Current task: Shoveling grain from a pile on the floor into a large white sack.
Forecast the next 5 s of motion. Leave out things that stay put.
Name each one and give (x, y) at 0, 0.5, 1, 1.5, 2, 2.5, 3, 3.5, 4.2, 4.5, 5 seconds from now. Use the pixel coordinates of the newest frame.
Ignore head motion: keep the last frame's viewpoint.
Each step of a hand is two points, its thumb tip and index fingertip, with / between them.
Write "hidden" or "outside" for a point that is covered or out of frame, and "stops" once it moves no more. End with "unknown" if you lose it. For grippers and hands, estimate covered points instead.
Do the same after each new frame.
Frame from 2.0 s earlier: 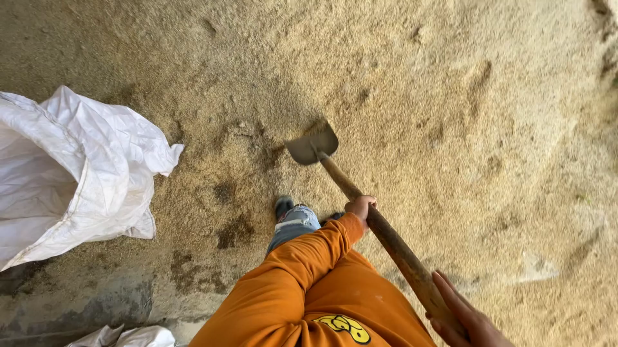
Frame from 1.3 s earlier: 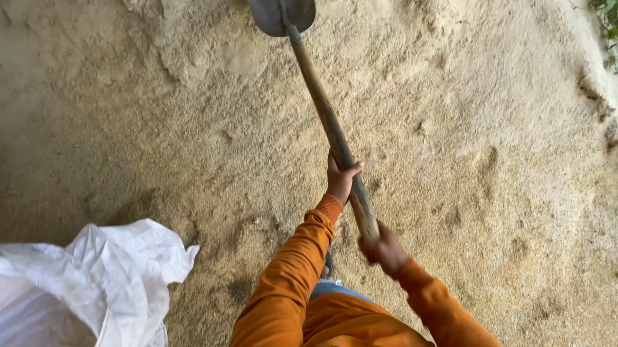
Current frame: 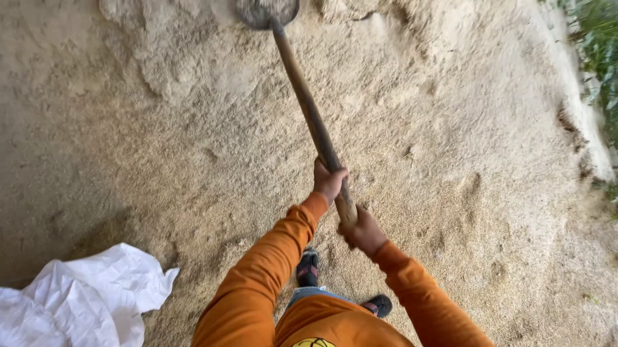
wooden-handled metal shovel: (306, 104) (326, 108) (312, 159) (221, 245) outside outside outside (233, 299) (275, 229) (266, 203) (250, 165)
left hand: (346, 166)/(335, 154) (347, 125)/(346, 129) (342, 173)/(337, 177) (267, 242)/(265, 242) outside outside outside (261, 295)/(263, 290) (320, 308)/(309, 292) (302, 273)/(295, 254) (281, 221)/(278, 212)
right hand: (338, 222)/(344, 212) (364, 258)/(374, 246) (400, 299)/(411, 285) outside/(407, 327) outside outside outside outside outside (286, 327)/(289, 310) (259, 278)/(264, 269)

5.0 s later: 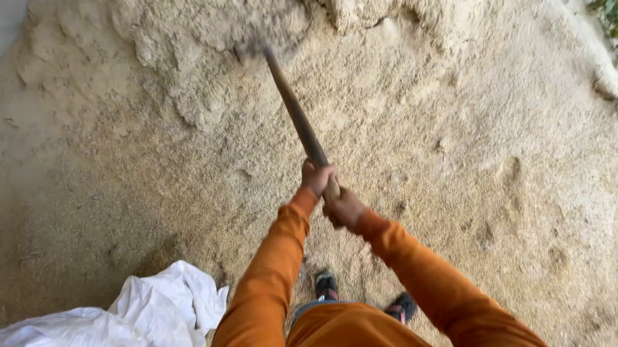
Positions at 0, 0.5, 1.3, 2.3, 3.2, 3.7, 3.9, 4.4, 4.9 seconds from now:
wooden-handled metal shovel: (297, 118) (318, 112) (367, 171) outside outside (308, 322) (337, 314) (367, 286) (343, 184)
left hand: (332, 165)/(327, 160) (360, 174)/(347, 173) (399, 188)/(397, 195) (295, 331)/(297, 329) (288, 340)/(292, 335) (306, 305)/(309, 303) (325, 287)/(327, 287) (347, 260)/(349, 259) (353, 226)/(353, 226)
right hand: (325, 211)/(327, 207) (362, 218)/(363, 205) (465, 301)/(472, 282) (419, 312)/(404, 297) (421, 334)/(406, 321) (465, 338)/(447, 322) (484, 339)/(458, 317) outside (353, 308)/(351, 275)

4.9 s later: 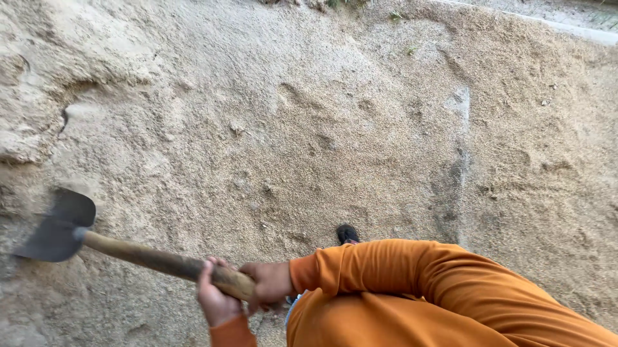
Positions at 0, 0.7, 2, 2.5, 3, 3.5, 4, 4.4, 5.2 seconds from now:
wooden-handled metal shovel: (150, 257) (133, 269) (101, 250) (130, 235) (154, 236) (134, 202) (181, 203) (187, 215) outside
left hand: (208, 263)/(211, 262) (222, 283)/(215, 279) (198, 236)/(189, 238) (207, 229)/(205, 232) (243, 243)/(225, 248) (238, 217)/(230, 226) (221, 201)/(232, 208) (217, 200)/(220, 204) outside
right hand: (251, 318)/(243, 294) (247, 345)/(239, 297) (231, 277)/(216, 256) (226, 255)/(224, 245) (273, 271)/(260, 246) (255, 226)/(241, 209) (306, 231)/(316, 219) (314, 230)/(316, 210) (257, 243)/(243, 234)

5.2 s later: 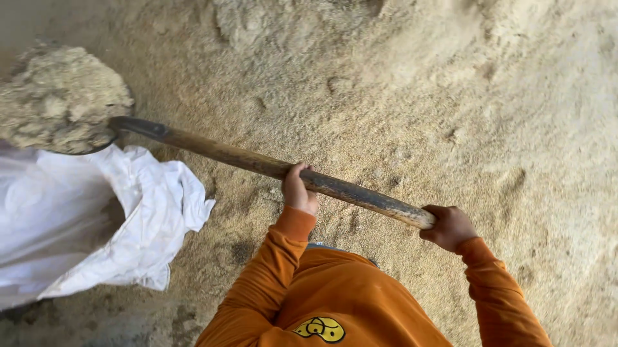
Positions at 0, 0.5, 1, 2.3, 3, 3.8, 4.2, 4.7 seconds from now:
wooden-handled metal shovel: (232, 155) (151, 236) (220, 232) (349, 81) (349, 67) (348, 49) (352, 59) (393, 118)
left hand: (302, 164)/(300, 164) (235, 210)/(231, 224) (250, 222)/(252, 228) (374, 154)/(364, 145) (374, 138)/(367, 137) (369, 124)/(364, 122) (378, 117)/(371, 120) (396, 115)/(393, 123)
right hand: (420, 232)/(420, 213) (367, 225)/(360, 216) (358, 242)/(364, 240) (357, 183)/(360, 187) (364, 169)/(359, 161) (354, 150)/(364, 142) (384, 173)/(388, 166) (439, 247)/(445, 239)

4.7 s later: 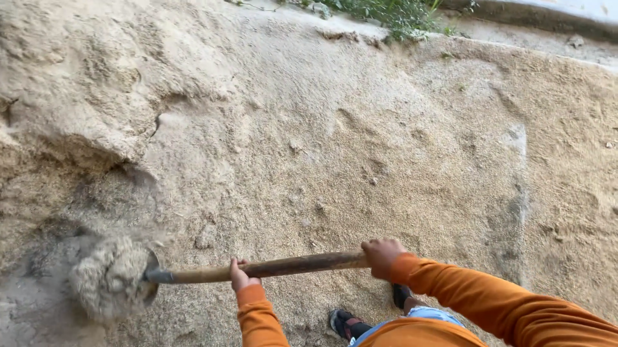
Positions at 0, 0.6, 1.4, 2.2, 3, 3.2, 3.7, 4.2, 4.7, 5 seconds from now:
wooden-handled metal shovel: (230, 274) outside outside outside (214, 294) (230, 285) (232, 313) (168, 301) (176, 293) (212, 268)
left hand: (229, 258)/(236, 261) (289, 313)/(292, 312) outside outside (223, 278)/(212, 284) (277, 268)/(266, 272) (313, 296)/(295, 300) (247, 290)/(224, 294) (263, 285)/(246, 290) (263, 262)/(266, 271)
right hand: (376, 265)/(368, 253) (405, 205)/(385, 196) (338, 282)/(326, 285) (361, 304)/(348, 306) (392, 276)/(380, 272) (348, 303)/(340, 292) (356, 346)/(339, 332) (287, 324)/(285, 322) (291, 316)/(288, 305) (345, 285)/(343, 271)

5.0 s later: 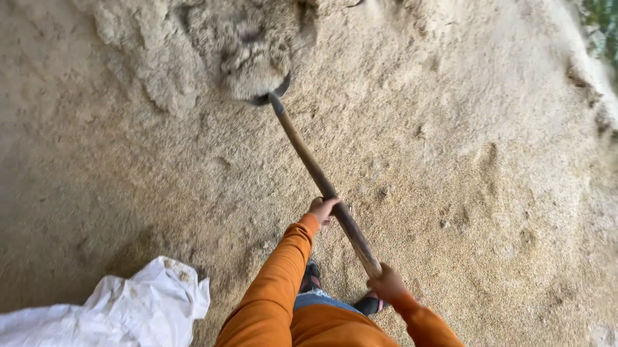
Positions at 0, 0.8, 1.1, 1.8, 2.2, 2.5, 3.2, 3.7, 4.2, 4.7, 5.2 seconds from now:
wooden-handled metal shovel: (307, 159) (312, 217) (276, 250) outside outside outside (186, 339) (343, 250) (346, 244) (336, 238) (310, 189)
left hand: (340, 199)/(332, 206) (333, 212)/(332, 215) (304, 241)/(304, 241) outside outside outside (235, 315)/(235, 313) (335, 218)/(334, 217) (379, 292)/(375, 288) (377, 297)/(367, 287) (354, 257)/(343, 248)
right hand: (368, 282)/(374, 271) (444, 326)/(452, 308) (453, 310)/(450, 292) (366, 307)/(358, 291) (357, 322)/(351, 312) (364, 346)/(368, 342) (402, 337)/(395, 316) outside outside/(370, 339) outside/(361, 341) (340, 317)/(341, 297)

